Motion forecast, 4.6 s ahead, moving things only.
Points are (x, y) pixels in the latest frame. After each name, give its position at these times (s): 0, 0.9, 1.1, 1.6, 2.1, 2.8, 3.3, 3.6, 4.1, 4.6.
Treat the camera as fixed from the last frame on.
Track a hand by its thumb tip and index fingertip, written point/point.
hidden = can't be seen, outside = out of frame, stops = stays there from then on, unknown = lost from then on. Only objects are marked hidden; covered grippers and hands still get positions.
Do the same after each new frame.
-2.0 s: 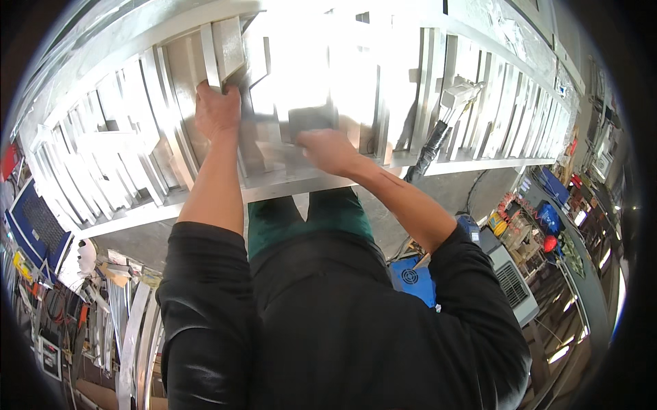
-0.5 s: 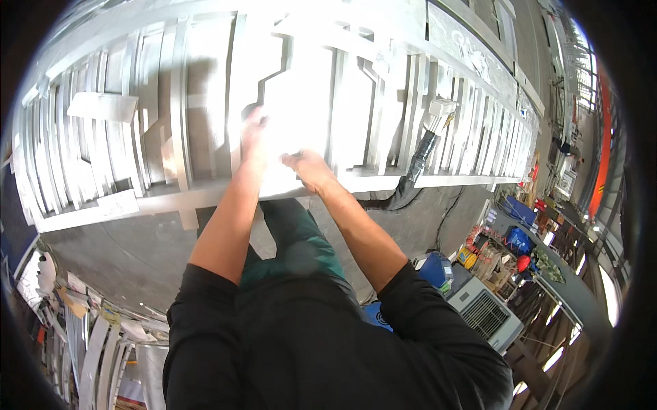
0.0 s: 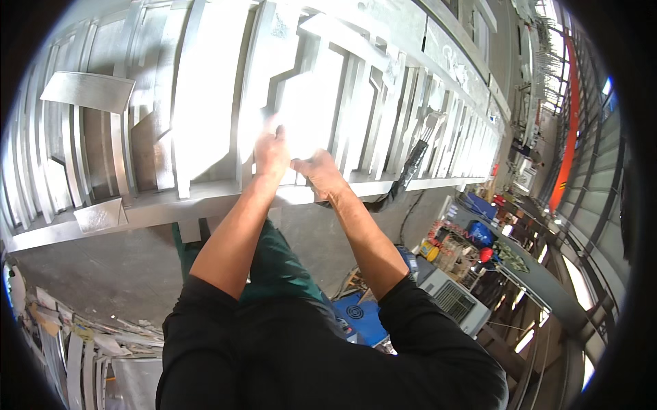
handheld laser welding gun: (430, 128) (430, 128) (430, 128) (430, 128) (430, 128) (428, 129) (347, 164) (277, 150) (277, 131) (278, 126)
slant-cut shiny metal plate: (300, 123) (310, 122) (310, 123) (308, 121) (306, 121) (303, 120) (305, 118) (295, 108) stops
left hand: (283, 122)/(285, 113) (294, 127)/(294, 119) (293, 127)/(293, 119) (292, 128)/(293, 120) (291, 126)/(292, 125) (289, 126)/(288, 116) (291, 125)/(294, 124) (294, 129)/(296, 134) (300, 130)/(300, 130) (300, 131)/(298, 140)
right hand: (290, 164)/(291, 151) (298, 166)/(302, 154) (299, 167)/(301, 156) (322, 163)/(327, 149) (428, 147)/(434, 145) (430, 140)/(428, 143) (343, 216)/(335, 203) (279, 216)/(286, 188) (269, 196)/(286, 168) (266, 192)/(284, 167)

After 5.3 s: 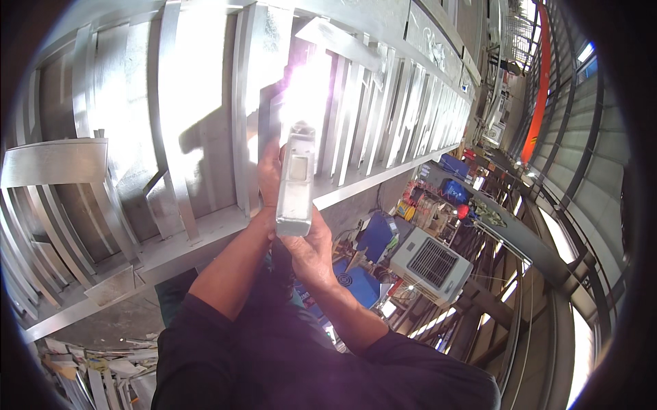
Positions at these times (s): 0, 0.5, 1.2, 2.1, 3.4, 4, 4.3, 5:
handheld laser welding gun: (297, 179) (295, 186) (348, 278) (304, 285) (297, 269) (378, 296) (445, 253) (410, 143)
slant-cut shiny metal plate: (281, 125) (283, 128) (284, 131) (288, 133) (289, 128) (286, 140) stops
left hand: (295, 157)/(295, 143) (277, 146)/(296, 142) (289, 149)/(263, 135) (307, 149)/(291, 170) (300, 159)/(298, 161) (239, 131)/(231, 107) (208, 101)/(166, 67) (187, 107)/(124, 85)
right hand: (277, 230)/(285, 190) (277, 234)/(284, 196) (325, 300)/(320, 288) (306, 304)/(295, 284) (285, 290)/(279, 273) (355, 311)/(344, 273) (428, 269)/(388, 224) (403, 167)/(403, 177)

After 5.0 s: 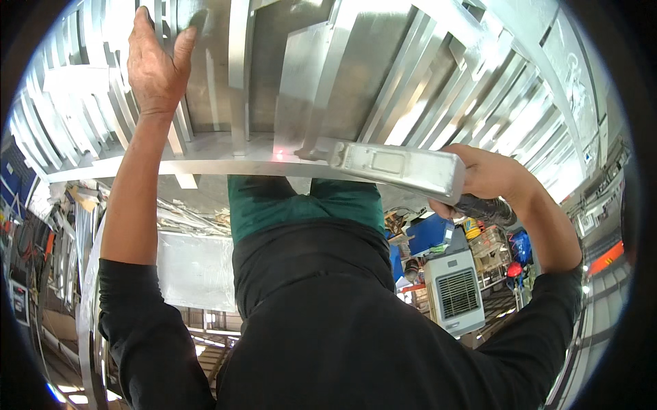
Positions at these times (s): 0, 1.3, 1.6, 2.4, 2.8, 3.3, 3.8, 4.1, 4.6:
handheld laser welding gun: (395, 167) (361, 154) (357, 154) (411, 178) (506, 175) (509, 141) (514, 147) (498, 175) (498, 175)
slant-cut shiny metal plate: (454, 20) (454, 20) (454, 20) (454, 20) (454, 20) (454, 20) (454, 20) outside (428, 53)
left hand: (198, 28)/(144, 10) (205, 26)/(142, 15) (203, 31)/(142, 14) (207, 28)/(149, 8) (204, 26)/(154, 6) (200, 25)/(155, 1) (208, 16)/outside (209, 17)/outside (201, 17)/outside
right hand: (433, 193)/(434, 204) (383, 157)/(388, 170) (385, 160)/(388, 173) (452, 203)/(426, 192) (480, 196)/(493, 179) (494, 146)/(502, 156) (494, 144)/(506, 148) (448, 22)/(476, 11) (441, 80)/(434, 80)

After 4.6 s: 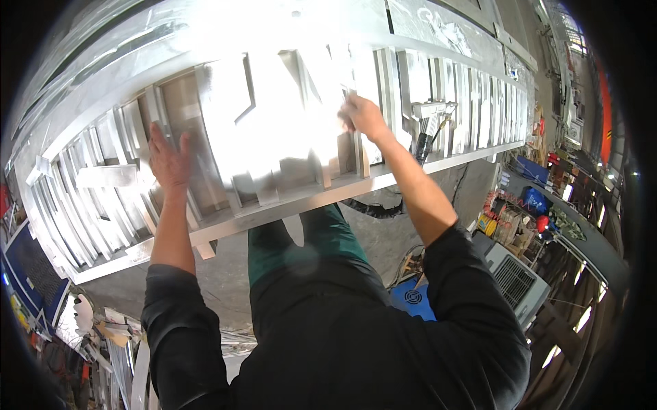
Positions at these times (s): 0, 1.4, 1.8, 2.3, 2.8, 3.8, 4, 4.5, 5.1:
handheld laser welding gun: (430, 113) (430, 113) (430, 113) (430, 113) (430, 113) (430, 113) (437, 130) (452, 138) (402, 134)
slant-cut shiny metal plate: (331, 97) (238, 138) (235, 137) (231, 137) (232, 139) (240, 145) (240, 144) (237, 143) (242, 161)
left hand: (183, 135)/(152, 124) (292, 139)/(288, 132) (294, 135)/(285, 124) (291, 135)/(280, 124) (289, 136)/(280, 127) (290, 137)/(289, 129) stops
right hand: (344, 107)/(342, 111) (313, 165)/(310, 166) (311, 169)/(311, 166) (309, 170)/(310, 166) (310, 170)/(311, 167) (415, 145)/(429, 137) (411, 141)/(426, 132) (434, 141)/(440, 130) (394, 156)/(376, 166)

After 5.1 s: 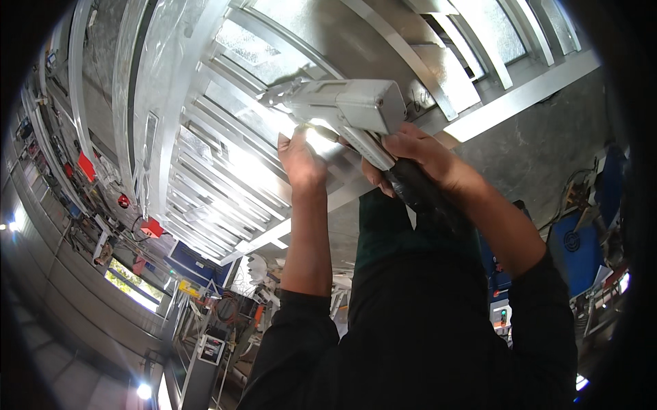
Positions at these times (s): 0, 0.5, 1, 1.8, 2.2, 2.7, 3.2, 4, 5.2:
handheld laser welding gun: (344, 108) (345, 105) (347, 98) (349, 105) (356, 101) (344, 100) (335, 120) (391, 139) (422, 85)
slant-cut shiny metal plate: (313, 135) (314, 136) (312, 134) (314, 135) (311, 132) (311, 131) (292, 125) (310, 119) (316, 127)
left hand: (304, 123)/(296, 112) (305, 123)/(298, 111) (306, 125)/(298, 113) (306, 125)/(299, 114) (304, 126)/(299, 114) (305, 125)/(299, 113) (305, 121)/(299, 111) (305, 122)/(296, 114) (322, 137)/(315, 125)
right hand: (383, 134)/(366, 156) (385, 128)/(370, 154) (391, 118)/(364, 145) (391, 128)/(376, 154) (397, 127)/(377, 156) (388, 123)/(370, 150) (368, 148)/(357, 166) (431, 179)/(410, 182) (508, 103)/(466, 130)

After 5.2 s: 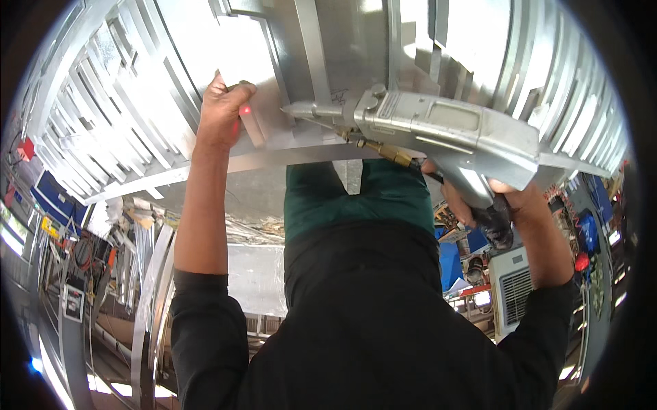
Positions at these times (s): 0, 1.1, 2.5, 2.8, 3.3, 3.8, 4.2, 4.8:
handheld laser welding gun: (447, 131) (358, 193) (349, 212) (330, 197) (332, 182) (334, 182) (337, 185) (412, 206)
slant-cut shiny metal plate: (249, 74) (238, 65) (212, 65) (216, 70) (228, 65) (235, 61) (239, 61) (247, 68)
left hand: (251, 87)/(249, 71) (235, 74)/(234, 60) (212, 78)/(214, 62) (218, 77)/(223, 66) (227, 75)/(228, 55) (253, 84)/(256, 82) (241, 69)/(242, 62) (245, 70)/(240, 59)
right hand: (490, 182)/(428, 164) (384, 227)/(342, 203) (369, 247)/(339, 220) (353, 232)/(328, 220) (362, 214)/(320, 207) (356, 213)/(324, 206) (359, 216)/(324, 209) (439, 253)/(392, 213)

